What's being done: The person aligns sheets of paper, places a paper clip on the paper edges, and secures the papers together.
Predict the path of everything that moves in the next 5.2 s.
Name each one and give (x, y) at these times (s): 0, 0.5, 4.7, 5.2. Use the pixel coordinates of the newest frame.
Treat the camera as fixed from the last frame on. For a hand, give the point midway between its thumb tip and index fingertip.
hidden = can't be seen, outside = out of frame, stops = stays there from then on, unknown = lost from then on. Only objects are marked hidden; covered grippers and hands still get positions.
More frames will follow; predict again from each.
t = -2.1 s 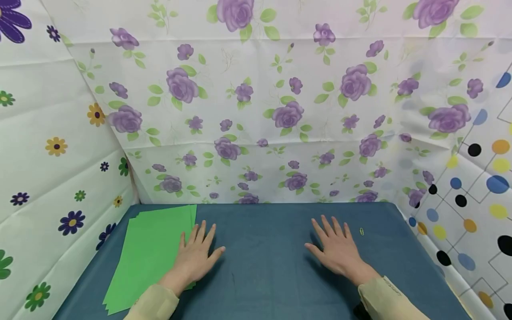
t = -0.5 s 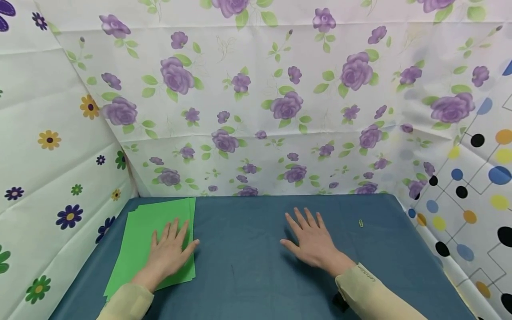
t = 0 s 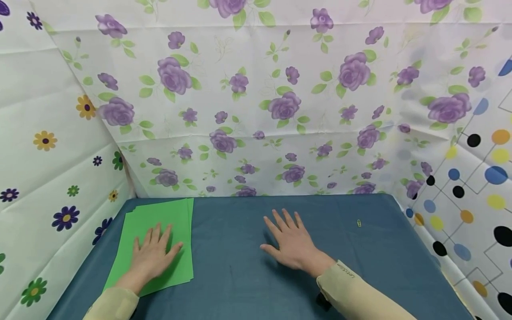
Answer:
stack of green paper sheets: (151, 246) (151, 246) hidden (166, 247)
left hand: (177, 232) (164, 233) unknown

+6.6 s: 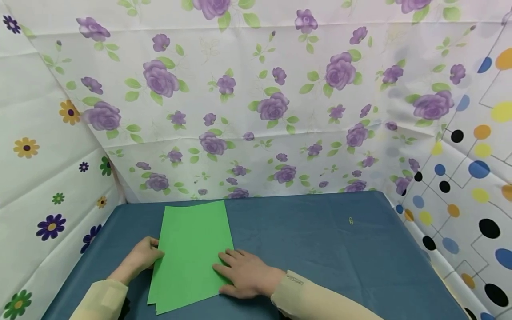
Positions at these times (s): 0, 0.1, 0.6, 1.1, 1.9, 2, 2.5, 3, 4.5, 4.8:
stack of green paper sheets: (194, 252) (198, 252) (202, 253) (215, 255) (244, 255) (247, 255) (260, 254) (260, 254) (263, 251) (262, 250)
left hand: (162, 244) (165, 244) (166, 246) (178, 248) (206, 246) (210, 245) (222, 244) (222, 245) (231, 243) (232, 241)

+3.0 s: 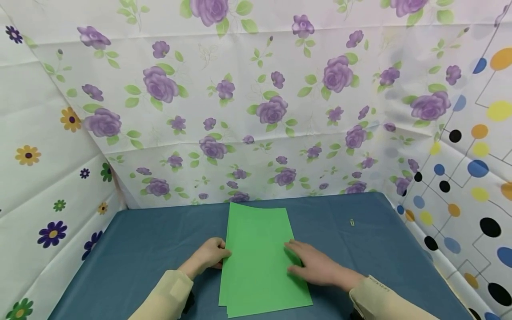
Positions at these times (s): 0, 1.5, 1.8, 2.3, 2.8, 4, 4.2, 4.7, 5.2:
stack of green paper sheets: (262, 257) (264, 254) (264, 253) (264, 250) (262, 237) (259, 205) (259, 202) (257, 194) (257, 193)
left hand: (224, 248) (232, 247) (233, 245) (233, 243) (230, 233) (225, 209) (225, 206) (224, 201) (220, 204)
right hand: (281, 252) (287, 238) (287, 237) (288, 233) (288, 222) (286, 198) (286, 196) (284, 192) (282, 192)

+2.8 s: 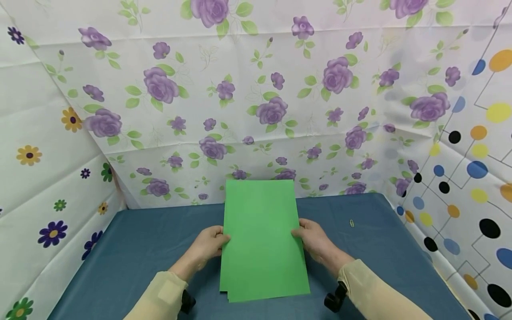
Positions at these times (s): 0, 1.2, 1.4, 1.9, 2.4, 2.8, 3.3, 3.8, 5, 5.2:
stack of green paper sheets: (262, 237) (259, 206) (259, 203) (257, 195) (257, 193) (256, 194) (255, 196) stops
left hand: (229, 233) (224, 209) (225, 206) (223, 201) (220, 205) (221, 205) (223, 203) (223, 204) stops
right hand: (288, 223) (286, 199) (286, 196) (283, 193) (282, 193) (281, 194) stops

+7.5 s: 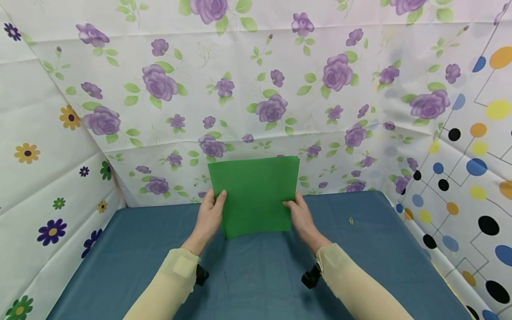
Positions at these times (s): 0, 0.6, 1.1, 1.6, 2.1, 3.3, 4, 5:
right hand: (282, 193) (281, 194) (282, 194) (283, 195) (280, 192) (229, 167) (285, 184) (282, 194)

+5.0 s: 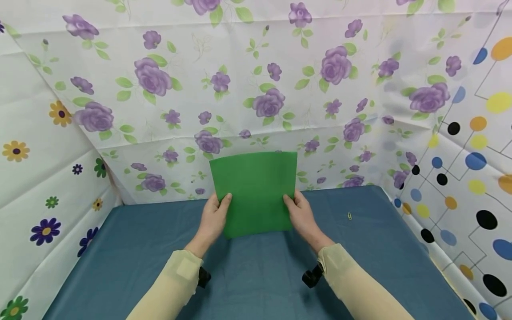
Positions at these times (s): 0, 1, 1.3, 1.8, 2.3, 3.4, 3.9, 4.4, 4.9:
stack of green paper sheets: (255, 196) (259, 221) (260, 228) (261, 233) (262, 235) stops
left hand: (230, 191) (231, 207) (233, 214) (235, 218) (236, 221) (235, 227) stops
right hand: (280, 191) (281, 211) (282, 217) (283, 217) (282, 219) (282, 223) (282, 223) (283, 224) (287, 221)

